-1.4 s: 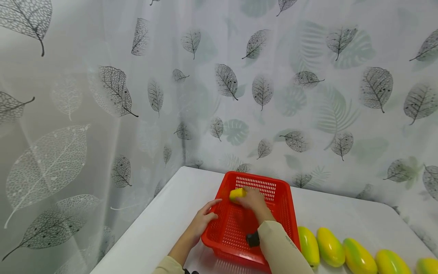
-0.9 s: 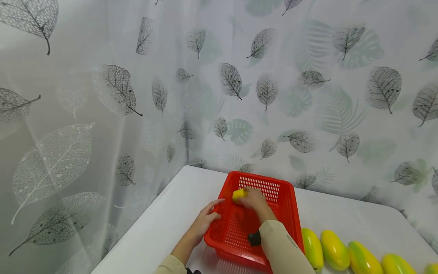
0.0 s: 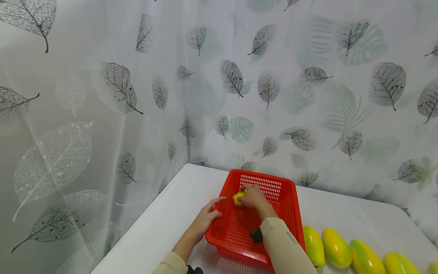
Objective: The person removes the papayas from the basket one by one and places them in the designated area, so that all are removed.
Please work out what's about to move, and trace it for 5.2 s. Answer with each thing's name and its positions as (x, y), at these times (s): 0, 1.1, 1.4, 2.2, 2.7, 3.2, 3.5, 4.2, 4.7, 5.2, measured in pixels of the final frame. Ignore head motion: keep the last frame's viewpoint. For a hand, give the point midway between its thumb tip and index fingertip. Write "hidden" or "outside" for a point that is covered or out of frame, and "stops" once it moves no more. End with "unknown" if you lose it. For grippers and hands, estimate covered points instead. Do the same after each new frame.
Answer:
yellow-green papaya: (242, 199) (243, 209) (244, 209) (244, 210) (242, 210) (246, 206) (252, 203) (266, 203) (283, 204) (300, 207)
right hand: (241, 196) (237, 203) (239, 204) (237, 207) (235, 208) (239, 204) (244, 201) (260, 199) (275, 201) (292, 204)

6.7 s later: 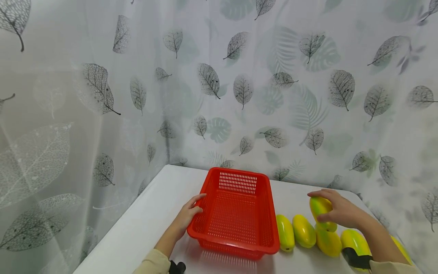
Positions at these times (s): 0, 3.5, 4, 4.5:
yellow-green papaya: (323, 213) hidden (373, 257) (373, 257)

